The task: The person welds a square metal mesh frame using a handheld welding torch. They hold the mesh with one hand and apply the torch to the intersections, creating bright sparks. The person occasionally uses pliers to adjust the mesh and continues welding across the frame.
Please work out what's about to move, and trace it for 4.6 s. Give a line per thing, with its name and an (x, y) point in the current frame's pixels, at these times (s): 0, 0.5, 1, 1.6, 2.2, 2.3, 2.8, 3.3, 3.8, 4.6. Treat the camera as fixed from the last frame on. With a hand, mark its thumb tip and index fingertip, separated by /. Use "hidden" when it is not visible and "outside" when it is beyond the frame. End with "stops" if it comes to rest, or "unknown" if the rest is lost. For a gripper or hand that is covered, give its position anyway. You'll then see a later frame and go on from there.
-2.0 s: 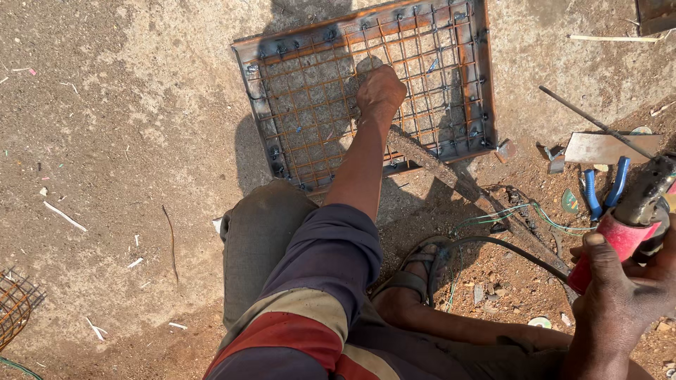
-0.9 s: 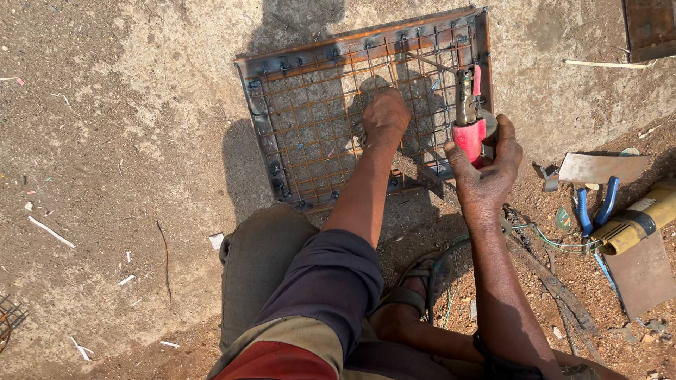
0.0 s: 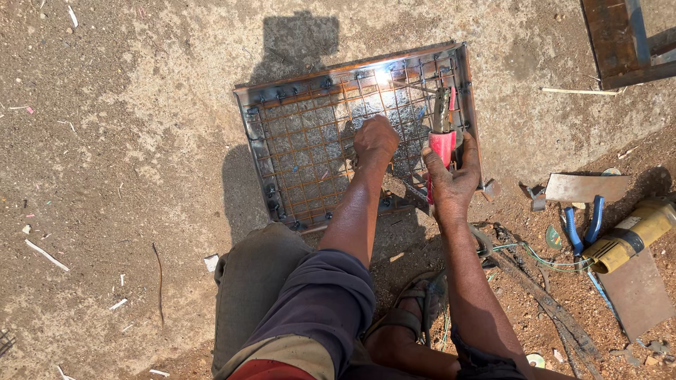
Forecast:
red welding electrode holder: (443, 140) (440, 138) (440, 138) (445, 139) (441, 138) (441, 139) (456, 144) (432, 164) (405, 164) (401, 159)
right hand: (428, 151)/(463, 130) (428, 145)/(460, 128) (427, 148)/(460, 131) (431, 147)/(462, 128) (427, 148)/(459, 131) (427, 149)/(458, 131) (442, 153)/(474, 134) (417, 175)/(463, 145) (399, 180)/(432, 141) (395, 175)/(427, 137)

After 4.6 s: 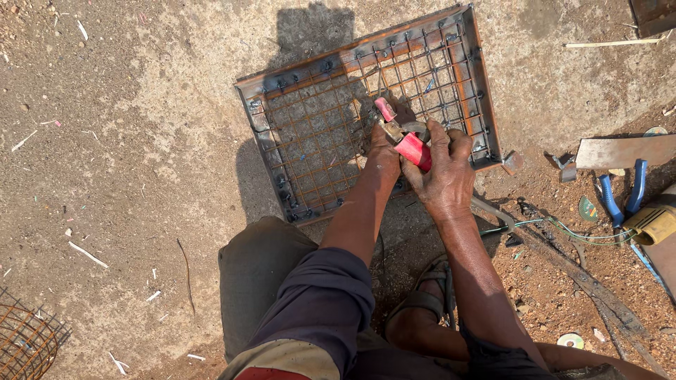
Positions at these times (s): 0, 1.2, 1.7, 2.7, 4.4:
red welding electrode holder: (408, 147) (411, 140) (415, 150) (411, 146) (463, 136)
left hand: (407, 127)/(405, 113) (408, 116)/(407, 104) (411, 122)/(405, 103) (396, 106)/(401, 99) (409, 120)/(408, 108)
right hand: (404, 164)/(433, 122) (413, 157)/(436, 112) (409, 165)/(440, 124) (405, 164)/(434, 122) (445, 148)/(497, 117)

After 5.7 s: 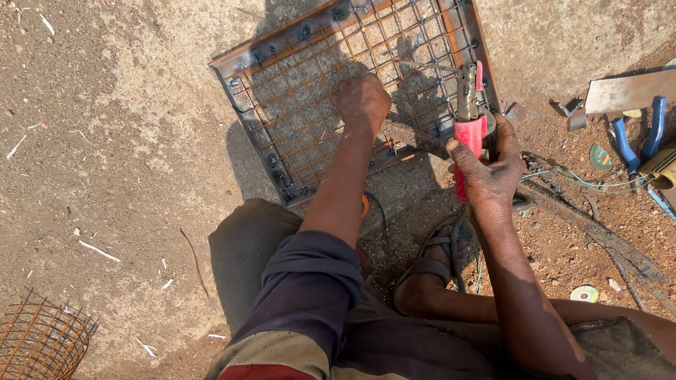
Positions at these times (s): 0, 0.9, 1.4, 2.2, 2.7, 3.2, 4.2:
red welding electrode holder: (468, 129) (455, 121) (456, 122) (458, 123) (427, 131) (487, 113) (451, 124)
left hand: (377, 99)/(372, 95) (390, 101)/(379, 90) (387, 106)/(381, 99) (388, 105)/(382, 96) (352, 106)/(345, 101) (393, 173)/(390, 153) (406, 167)/(402, 152)
right hand: (452, 146)/(493, 115) (441, 135)/(477, 108) (442, 136)/(477, 109) (449, 136)/(474, 116) (427, 154)/(457, 103) (473, 129)/(512, 98) (439, 138)/(474, 109)

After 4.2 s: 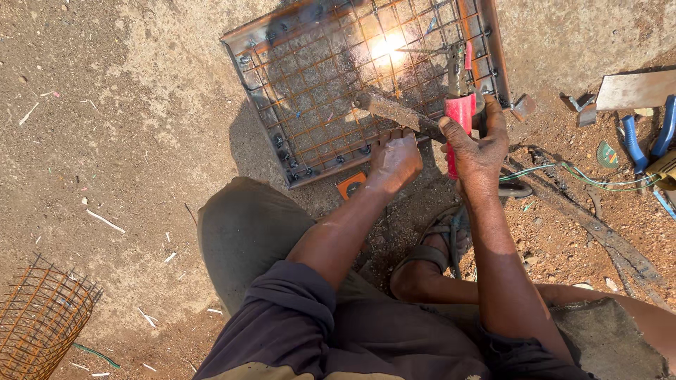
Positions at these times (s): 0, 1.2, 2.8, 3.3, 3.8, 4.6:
red welding electrode holder: (458, 108) (458, 106) hidden hidden hidden outside
thin rusty wire piece: (191, 214) (191, 214) (191, 214) (191, 214) (191, 214) (205, 231)
left hand: (410, 152)/(407, 138) (409, 156)/(407, 133) (220, 140)/(218, 133) (227, 272)/(222, 271) (223, 283)/(225, 284) (214, 250)/(205, 259)

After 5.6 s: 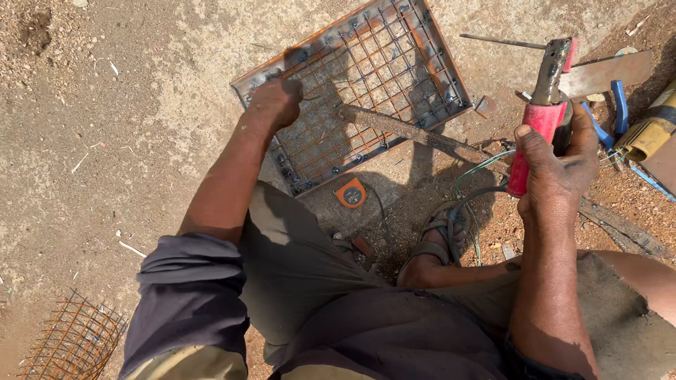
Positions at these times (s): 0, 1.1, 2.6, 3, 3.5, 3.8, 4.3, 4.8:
red welding electrode holder: (540, 118) (433, 110) (422, 107) stops
thin rusty wire piece: (311, 97) (349, 88) (351, 81) stops
left hand: (288, 97)/(293, 93) (328, 104)/(326, 102) (334, 106)/(334, 100) (331, 109)/(334, 99) (339, 105)/(338, 103) (336, 107)/(337, 105) stops
right hand: (525, 129)/(567, 101) (420, 122)/(458, 96) (411, 117)/(443, 95) stops

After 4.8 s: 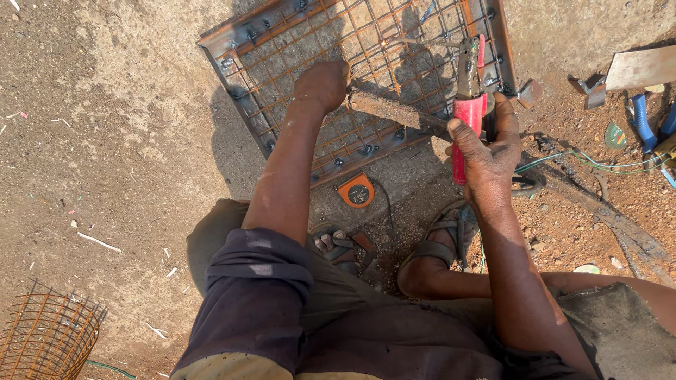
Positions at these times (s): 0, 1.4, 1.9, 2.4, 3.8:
red welding electrode holder: (468, 109) (560, 118) (627, 131) (591, 179) outside
right hand: (455, 123)/(494, 93) (554, 123)/(602, 96) (627, 133)/(633, 120) outside outside

